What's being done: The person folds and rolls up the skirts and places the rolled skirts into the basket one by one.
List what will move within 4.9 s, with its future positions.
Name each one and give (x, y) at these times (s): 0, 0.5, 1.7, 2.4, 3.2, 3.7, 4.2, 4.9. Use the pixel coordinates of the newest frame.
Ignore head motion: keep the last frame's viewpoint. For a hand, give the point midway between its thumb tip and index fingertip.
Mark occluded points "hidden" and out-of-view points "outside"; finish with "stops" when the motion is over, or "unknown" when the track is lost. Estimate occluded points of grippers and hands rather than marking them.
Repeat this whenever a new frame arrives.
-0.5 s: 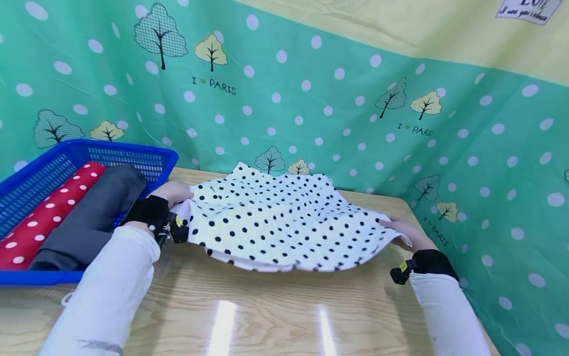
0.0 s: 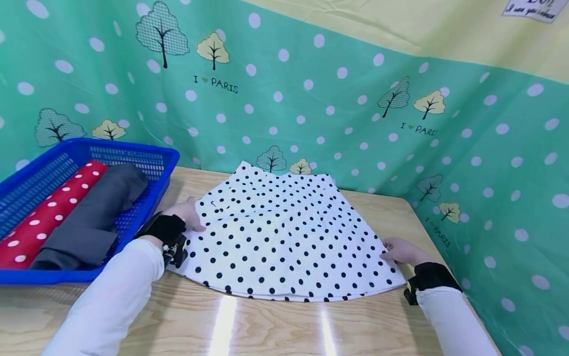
white skirt with black polka dots: (286, 235) (287, 243) (283, 241) (283, 242) (282, 241) (282, 241) (289, 241) (301, 246)
left hand: (191, 216) (194, 220) (188, 212) (177, 231) (180, 230) (182, 219) (229, 199) (262, 255)
right hand: (380, 257) (366, 244) (357, 248) (346, 244) (289, 230) (337, 239) (335, 235) (286, 210)

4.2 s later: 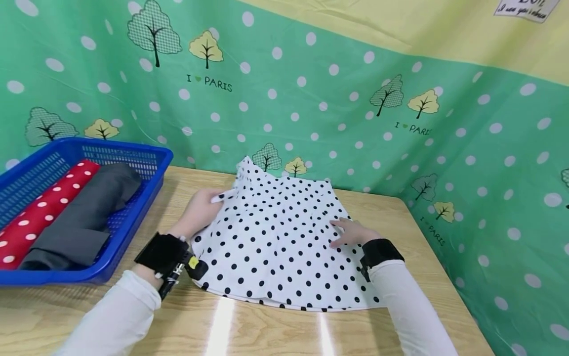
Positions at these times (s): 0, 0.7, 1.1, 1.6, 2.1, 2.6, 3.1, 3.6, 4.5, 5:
white skirt with black polka dots: (283, 240) (295, 245) (296, 243) (320, 234) (311, 242) (281, 239) (288, 236) (292, 237) (285, 239) (282, 240)
left hand: (222, 199) (255, 254) (268, 221) (332, 239) (323, 263) (282, 255) (304, 223) (326, 262) (330, 293) (327, 310)
right hand: (328, 234) (280, 209) (291, 179) (334, 185) (329, 225) (301, 223) (306, 178) (329, 220) (325, 230) (321, 213)

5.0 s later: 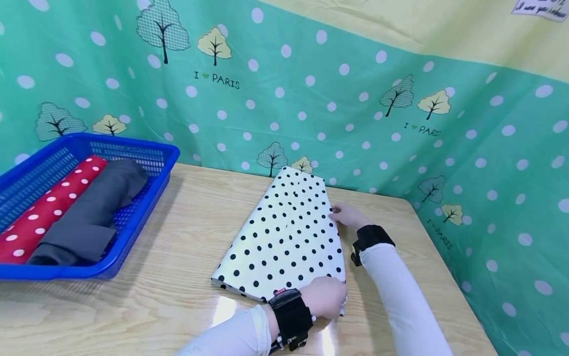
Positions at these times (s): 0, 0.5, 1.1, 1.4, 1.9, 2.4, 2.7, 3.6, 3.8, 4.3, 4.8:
white skirt with black polka dots: (287, 239) (284, 242) (284, 242) (288, 243) (287, 240) (287, 235) (283, 232) (281, 229) (277, 225) stops
right hand: (326, 213) (319, 194) (317, 206) (303, 248) (301, 260) (329, 237) (331, 225) (299, 270) (312, 261) (339, 244) (354, 226)

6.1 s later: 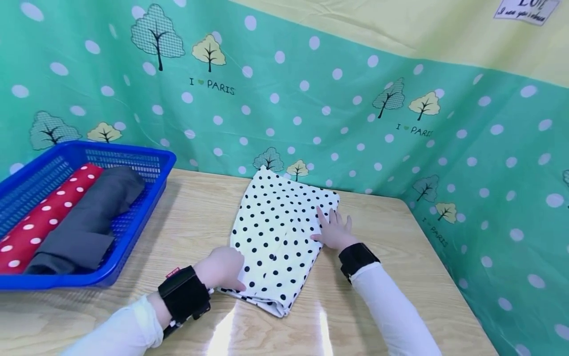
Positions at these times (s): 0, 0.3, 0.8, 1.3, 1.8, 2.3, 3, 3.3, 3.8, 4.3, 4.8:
white skirt with black polka dots: (279, 235) (279, 235) (272, 229) (271, 228) (271, 225) (271, 225) (273, 220) stops
left hand: (232, 285) (223, 279) (238, 279) (238, 270) (245, 290) (252, 289) (247, 270) (246, 268) (245, 267) (250, 263) (251, 273)
right hand: (311, 224) (299, 248) (296, 236) (290, 264) (290, 292) (294, 293) (295, 272) (293, 266) (295, 265) (297, 270) (292, 270)

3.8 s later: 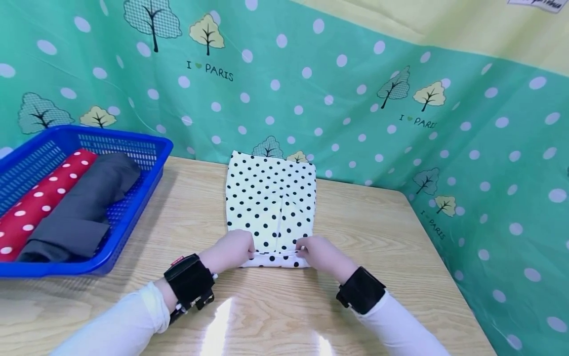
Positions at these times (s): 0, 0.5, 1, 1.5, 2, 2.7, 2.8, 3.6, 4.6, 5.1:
left hand: (243, 259) (248, 254) (250, 265) (264, 266) (248, 264) (254, 258) (254, 257) (262, 254) (253, 259) (260, 249)
right hand: (293, 257) (296, 262) (291, 262) (292, 262) (279, 266) (282, 257) (282, 256) (284, 251) (283, 249) (285, 244)

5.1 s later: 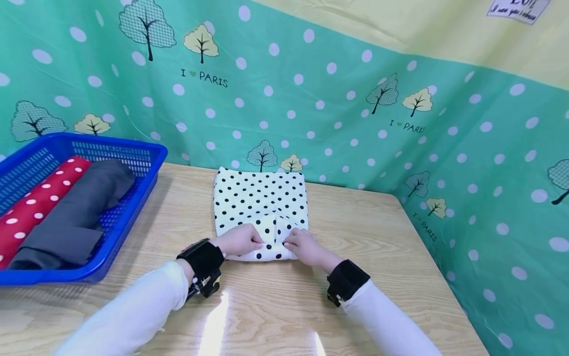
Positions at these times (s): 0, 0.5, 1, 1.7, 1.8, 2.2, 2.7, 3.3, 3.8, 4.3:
left hand: (254, 253) (256, 249) (250, 251) (255, 243) (256, 239) (256, 238) (251, 242) (251, 246) (255, 240) (251, 246)
right hand: (280, 247) (279, 251) (277, 251) (276, 237) (275, 236) (273, 234) (277, 244) stops

